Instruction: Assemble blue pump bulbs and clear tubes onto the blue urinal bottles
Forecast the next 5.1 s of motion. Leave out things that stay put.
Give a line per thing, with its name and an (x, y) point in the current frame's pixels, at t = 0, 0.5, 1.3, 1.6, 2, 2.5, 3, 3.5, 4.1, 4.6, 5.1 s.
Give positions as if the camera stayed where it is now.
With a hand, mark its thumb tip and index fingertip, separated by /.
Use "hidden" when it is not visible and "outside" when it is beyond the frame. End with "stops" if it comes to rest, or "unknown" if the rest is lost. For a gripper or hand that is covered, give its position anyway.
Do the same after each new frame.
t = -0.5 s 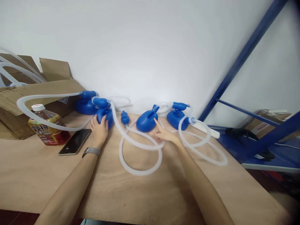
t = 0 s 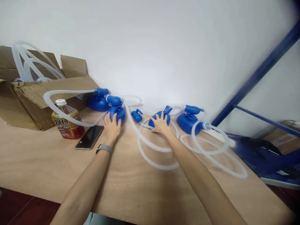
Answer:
blue urinal bottle: (160, 120) (158, 124) (208, 126) (192, 152) (181, 146) (185, 145) stops
blue pump bulb with handle: (136, 116) (137, 112) (168, 56) (161, 165) (146, 147) (153, 148) (156, 147) (155, 153) (164, 145) (165, 146) (161, 154)
clear corrugated tube: (162, 167) (152, 155) (229, 215) outside (177, 223) (155, 224) stops
clear corrugated tube: (150, 144) (150, 144) (150, 139) (143, 133) (131, 120) (134, 129) stops
translucent cap with strap: hidden hidden (154, 35) (142, 109) (135, 151) (143, 144) (149, 139) (140, 139) (130, 138) stops
left hand: (119, 119)/(116, 114) (121, 118)/(114, 109) (141, 134)/(141, 132) (139, 130)/(136, 130) (141, 132)/(139, 126) (134, 131)/(138, 130) (150, 143)/(149, 132) (150, 144)/(151, 145) (128, 123)/(129, 128) (148, 143)/(148, 140) (151, 158)/(143, 159)
right hand: (152, 130)/(151, 118) (155, 115)/(158, 115) (208, 111)/(208, 112) (184, 137)/(185, 138) (178, 139)/(179, 139) (152, 159)/(149, 139) (155, 154)/(154, 137) (154, 160)/(152, 142) (160, 153)/(164, 133) (162, 154)/(166, 133) (161, 164)/(158, 140)

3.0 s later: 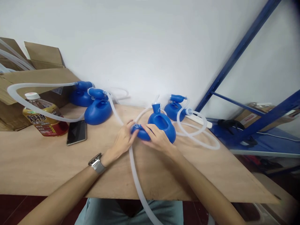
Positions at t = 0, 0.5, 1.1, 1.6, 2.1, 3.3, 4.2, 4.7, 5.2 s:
blue pump bulb with handle: (142, 133) (142, 138) (150, 130) (151, 131) (147, 138) (150, 102) (139, 86) (142, 90) (155, 91)
clear corrugated tube: (141, 194) (141, 194) (141, 194) (141, 194) (141, 194) (178, 180) (232, 146) (213, 159) (226, 160)
translucent cap with strap: (135, 127) (127, 128) (118, 128) stops
left hand: (136, 130)/(136, 121) (137, 131)/(139, 133) (114, 114)/(116, 119) (134, 130)/(135, 128) (137, 143)/(130, 145) (117, 126)/(114, 131) (139, 88)/(128, 80) (141, 92)/(133, 87) (150, 103)/(143, 86)
right hand: (142, 140)/(139, 124) (142, 146)/(139, 129) (146, 139)/(149, 120) (149, 139)/(151, 120) (147, 147)/(144, 126) (150, 114)/(156, 94) (167, 98)/(159, 111) (164, 101)/(163, 111) (170, 96)/(167, 108)

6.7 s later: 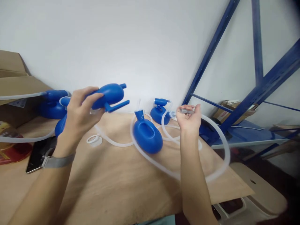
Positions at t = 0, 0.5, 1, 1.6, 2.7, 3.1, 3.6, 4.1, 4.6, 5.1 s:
blue urinal bottle: (148, 135) (147, 135) (144, 140) (145, 141) (147, 140) (148, 142) (151, 141) stops
blue pump bulb with handle: (108, 97) (113, 126) (107, 135) (107, 135) (107, 135) (107, 135) (107, 135) (107, 134) (111, 133) (106, 132)
clear corrugated tube: (213, 176) (196, 180) (191, 165) (179, 199) stops
white plastic ring: (92, 139) (92, 139) (92, 139) (92, 139) (92, 139) (92, 139) (91, 125) (80, 128) (99, 131) (90, 126)
left hand: (105, 105)/(107, 95) (109, 129)/(112, 120) (123, 121)/(128, 109) (132, 112)/(133, 117) (133, 118)/(127, 123) (139, 124)/(126, 129) (100, 126)/(96, 131) (90, 128)/(90, 132) (107, 135)/(107, 131) (100, 129)/(95, 122)
right hand: (199, 103)/(194, 108) (142, 112)/(153, 106) (136, 130)/(137, 108) (135, 130)/(136, 114) (137, 133)/(136, 125) (139, 139)/(136, 128) (144, 133)/(142, 126) (113, 141)/(110, 128) (115, 128)/(114, 131) (107, 142)/(107, 120)

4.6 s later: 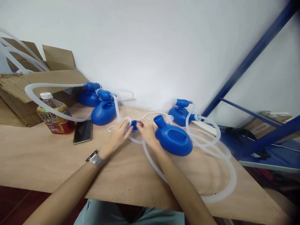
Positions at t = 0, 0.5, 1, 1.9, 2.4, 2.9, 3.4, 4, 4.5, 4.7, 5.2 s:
blue urinal bottle: (174, 139) (174, 139) (174, 139) (174, 139) (174, 139) (174, 140) (172, 143) (172, 145) (174, 147) stops
blue pump bulb with handle: (135, 126) (134, 124) (139, 121) (135, 129) (136, 123) (134, 131) stops
white plastic ring: (127, 122) (121, 117) (123, 121) (124, 133) hidden hidden hidden hidden hidden hidden hidden
white plastic ring: (112, 129) (112, 129) (112, 129) (112, 129) (112, 129) (134, 126) (158, 124) (159, 128) (159, 131) (158, 132) hidden
left hand: (132, 127)/(131, 123) (128, 120)/(123, 114) (129, 120)/(127, 120) (137, 136)/(130, 118) (112, 120)/(112, 118) (109, 115)/(106, 110) (162, 125)/(160, 118) (161, 131)/(164, 124) (163, 136)/(167, 126) (162, 138)/(168, 132) (165, 120)/(172, 121)
right hand: (138, 122)/(136, 124) (133, 133)/(134, 114) (139, 123)/(140, 116) (137, 126)/(136, 124) (134, 126)/(140, 117) (154, 123)/(151, 116) (172, 137)/(174, 128) (173, 139)/(174, 130) (175, 140)/(173, 133) (175, 140)/(173, 133) (175, 142)/(173, 136)

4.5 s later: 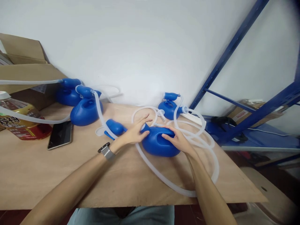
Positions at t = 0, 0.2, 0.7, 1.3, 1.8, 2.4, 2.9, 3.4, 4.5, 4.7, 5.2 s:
blue pump bulb with handle: (115, 129) (115, 129) (115, 129) (115, 129) (115, 129) (115, 129) (119, 130) (122, 121) (147, 108) (150, 114) (147, 116)
translucent cap with strap: (100, 131) (100, 131) (100, 131) (100, 131) (99, 129) (118, 122) (115, 117) (114, 112) (141, 103) (152, 114) (143, 109)
left hand: (149, 131)/(153, 121) (148, 133)/(154, 127) (148, 114)/(158, 115) (147, 121)/(152, 122) (104, 125)/(99, 125) (123, 121)/(120, 115) (114, 120)/(112, 119) (123, 112)/(115, 116) (155, 114)/(154, 99) (162, 126)/(163, 107) (152, 110)/(152, 106)
right hand: (161, 134)/(160, 127) (161, 134)/(160, 128) (161, 136)/(160, 130) (161, 136)/(160, 130) (160, 137)/(159, 131) (160, 137)/(160, 131) (163, 136)/(164, 130) (163, 132)/(168, 118) (152, 102)/(148, 99) (153, 103)/(150, 107) (151, 99)/(144, 109)

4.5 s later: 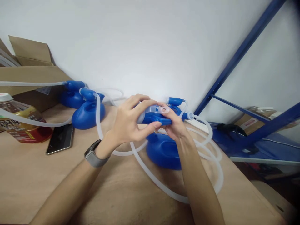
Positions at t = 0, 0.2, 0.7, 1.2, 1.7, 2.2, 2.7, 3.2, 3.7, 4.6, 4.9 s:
blue pump bulb with handle: (155, 118) (157, 125) (154, 126) (151, 122) (153, 125) (149, 128) (150, 129) (136, 130) (114, 128) (100, 134) (100, 134)
clear corrugated tube: (178, 198) (178, 198) (178, 198) (178, 198) (178, 198) (178, 198) (178, 198) (178, 198) (181, 199) (175, 202) (164, 203)
translucent cap with strap: (149, 112) (161, 124) (149, 117) (152, 109) (155, 113) (144, 114) (142, 116) (134, 112) hidden hidden hidden
left hand: (163, 124)/(162, 106) (170, 137)/(171, 116) (159, 119)/(158, 114) (147, 106)/(148, 114) (153, 110)/(148, 119) (152, 111)/(148, 118) (151, 112)/(152, 115) (144, 107)/(141, 110) (120, 114)/(115, 117) (146, 114)/(142, 100) (147, 104)/(145, 91)
right hand: (158, 109)/(154, 105) (160, 110)/(155, 114) (158, 106)/(149, 115) (163, 103)/(148, 107) (169, 106)/(150, 112) (154, 116)/(149, 118) (157, 119)/(153, 123) (156, 116)/(150, 111) (160, 129)/(159, 122) (168, 112)/(165, 113) (157, 124)/(151, 125)

